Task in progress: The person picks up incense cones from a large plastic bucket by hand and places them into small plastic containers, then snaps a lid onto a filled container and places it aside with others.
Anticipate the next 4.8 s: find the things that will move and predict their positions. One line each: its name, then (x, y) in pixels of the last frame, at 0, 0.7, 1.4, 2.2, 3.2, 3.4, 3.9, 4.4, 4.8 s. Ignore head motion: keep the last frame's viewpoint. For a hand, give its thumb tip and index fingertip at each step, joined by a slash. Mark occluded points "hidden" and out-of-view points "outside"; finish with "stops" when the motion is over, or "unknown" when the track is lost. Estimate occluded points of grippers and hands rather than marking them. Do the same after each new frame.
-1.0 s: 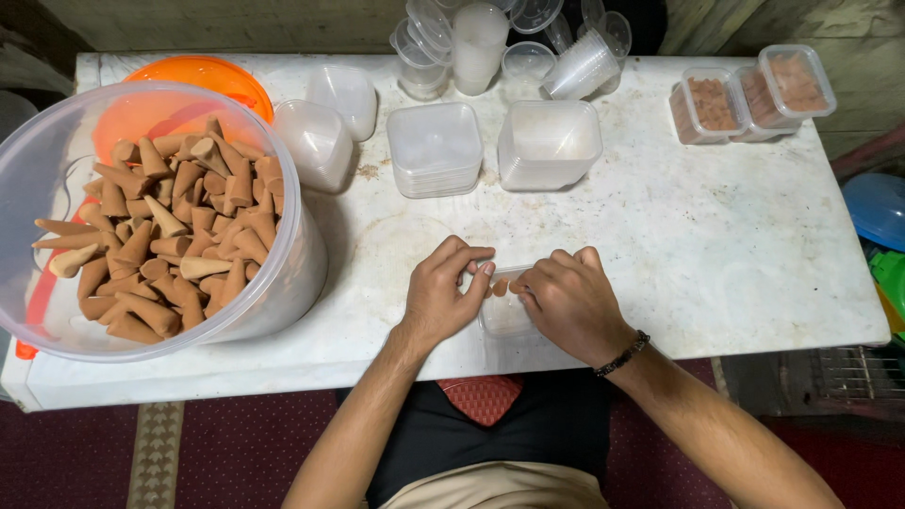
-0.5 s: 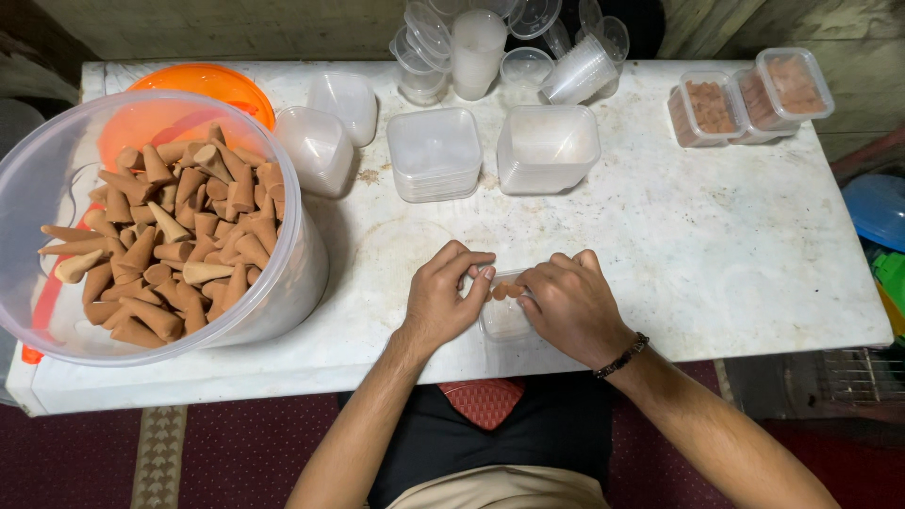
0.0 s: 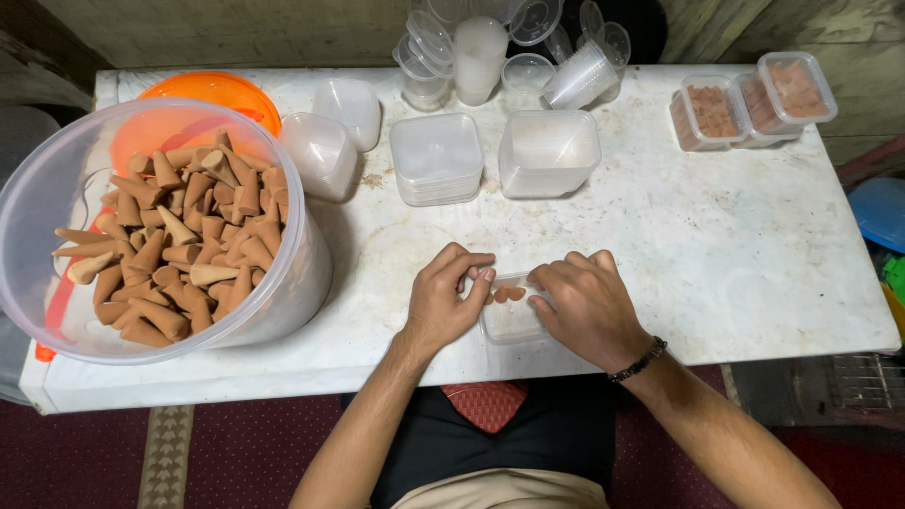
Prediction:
brown incense cone: hidden hidden hidden hidden (538, 311) (543, 309) (554, 296) (536, 292) (532, 292)
left hand: (489, 270)/(494, 259) (214, 294)/(238, 265) (235, 224)/(229, 196) (204, 200)/(189, 192) (542, 311)/(519, 305) (541, 310)/(527, 302) (493, 274)/(498, 239) (496, 284)/(507, 254) (499, 284)/(510, 257)
right hand: (540, 300)/(537, 288) (273, 219)/(269, 218) (232, 152)/(197, 142) (248, 151)/(225, 138) (539, 324)/(549, 313) (542, 319)/(548, 304) (560, 298)/(552, 293) (545, 297)/(544, 296) (539, 295)/(540, 291)

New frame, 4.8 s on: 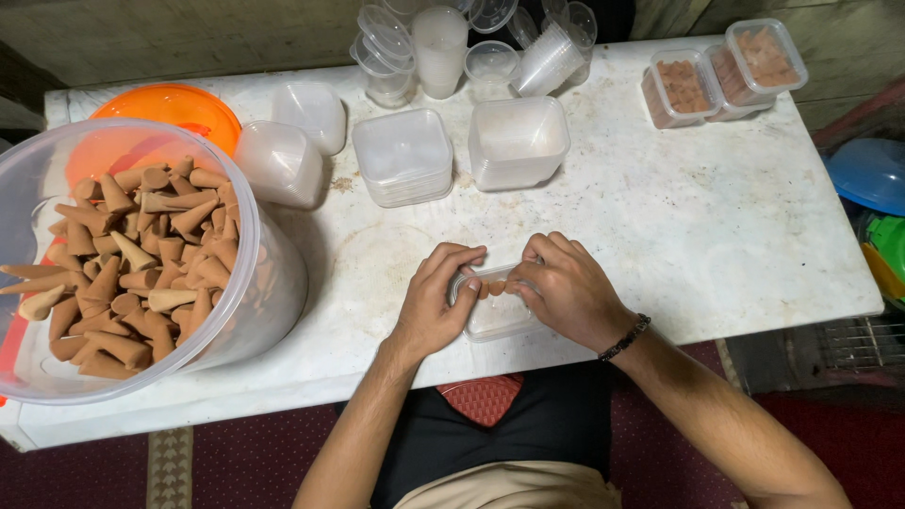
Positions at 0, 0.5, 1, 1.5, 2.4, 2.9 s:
right hand: (520, 289)/(520, 284) (526, 284)/(521, 280) (532, 282)/(538, 280) (523, 279)/(531, 279) (522, 290)/(537, 294) (533, 301)/(531, 298)

